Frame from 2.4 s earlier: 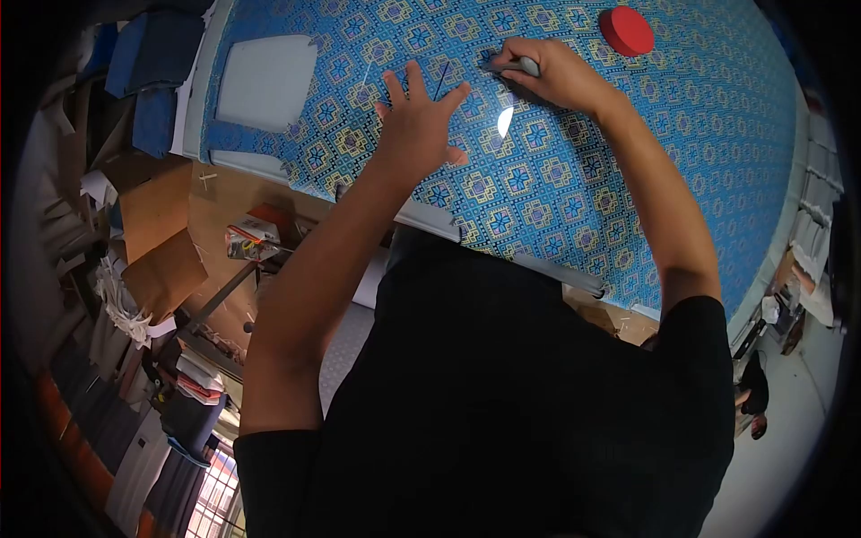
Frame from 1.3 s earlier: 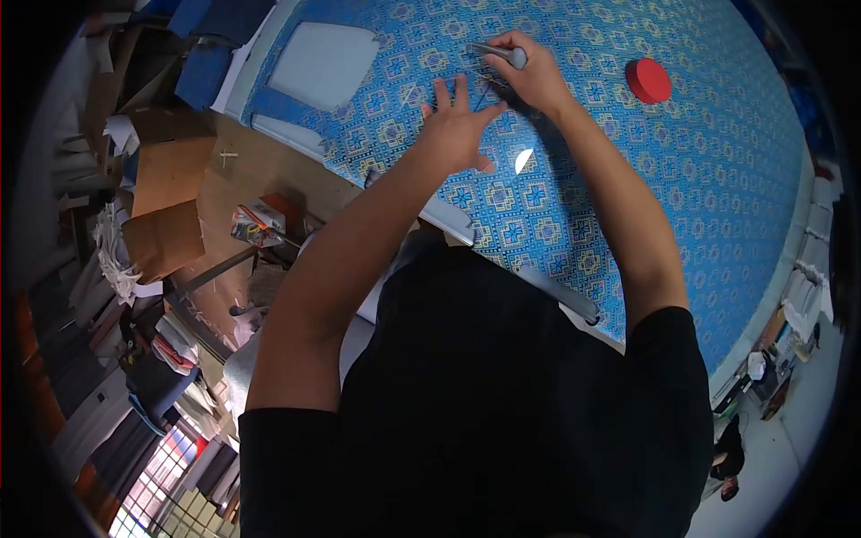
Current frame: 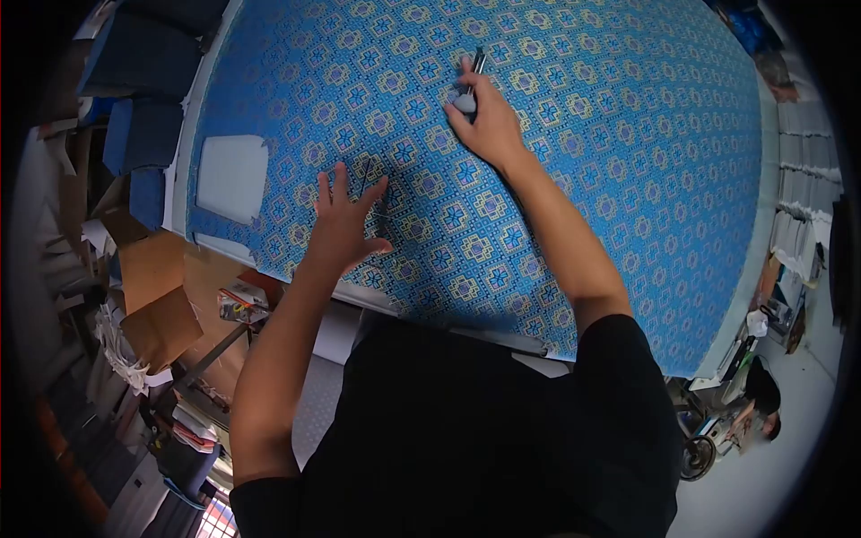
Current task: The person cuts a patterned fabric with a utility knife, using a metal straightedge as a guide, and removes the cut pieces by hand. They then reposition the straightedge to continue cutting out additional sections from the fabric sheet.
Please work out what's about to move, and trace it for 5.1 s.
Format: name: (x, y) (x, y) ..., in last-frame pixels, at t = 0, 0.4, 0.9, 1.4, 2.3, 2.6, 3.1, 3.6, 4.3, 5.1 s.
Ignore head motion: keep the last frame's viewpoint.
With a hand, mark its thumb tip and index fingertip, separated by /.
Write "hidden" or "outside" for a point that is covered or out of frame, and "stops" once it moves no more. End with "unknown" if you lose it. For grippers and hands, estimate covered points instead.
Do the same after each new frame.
grey utility knife: (471, 83) (659, 169) (497, 248) (401, 277) (396, 280) (397, 276) (377, 278) (362, 274) (341, 272) (306, 248)
left hand: (387, 251)/(385, 182) (387, 251)/(384, 182) (391, 241)/(365, 170) (388, 238)/(359, 165) (375, 243)/(357, 170) (373, 244)/(359, 170) (369, 245)/(359, 171) (344, 226)/(359, 170) (330, 211)/(351, 172) (322, 203)/(353, 171)
right hand: (449, 108)/(465, 83) (642, 161)/(668, 160) (485, 248)/(488, 235) (405, 288)/(398, 276) (404, 284)/(392, 279) (409, 282)/(396, 276) (382, 284)/(371, 276) (365, 275)/(358, 268) (337, 271)/(336, 266) (305, 251)/(299, 242)

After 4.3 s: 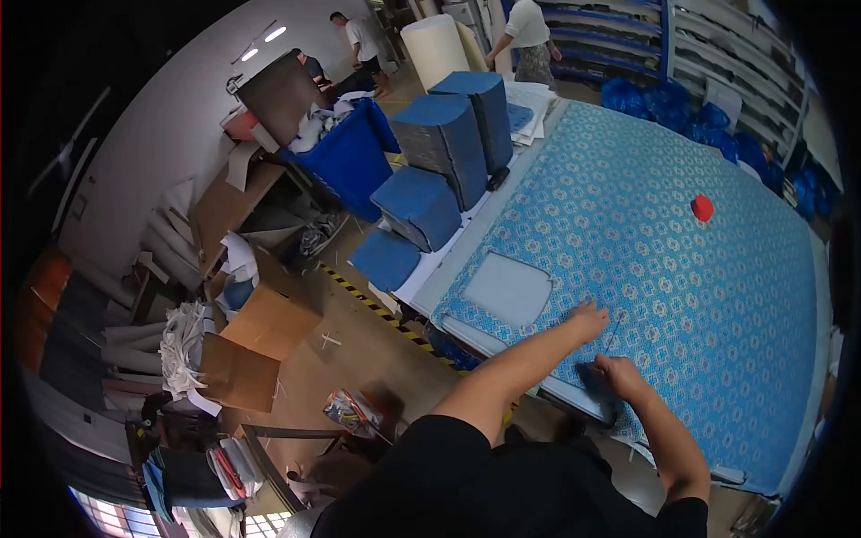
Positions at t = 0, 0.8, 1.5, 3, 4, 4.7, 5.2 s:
grey utility knife: (601, 371) (572, 354) (568, 361) (576, 329) (605, 365) (704, 393) (705, 394)
clear plastic cutting template: (615, 342) (615, 342) (615, 342) (615, 342) (615, 339) (721, 373) (733, 389)
blue patterned fabric piece: hidden hidden hidden hidden (601, 317) (613, 336) (623, 340)
left hand: (578, 342)/(600, 319) (573, 335)/(605, 317) (582, 343)/(611, 323) (590, 342)/(605, 333) (601, 304)/(605, 302) (609, 323)/(606, 303) (597, 309)/(590, 298)
right hand: (598, 370)/(599, 366) (569, 357)/(570, 348) (560, 367)/(568, 356) (571, 329)/(579, 330) (597, 363)/(612, 355) (699, 392)/(707, 381) (700, 394)/(709, 383)

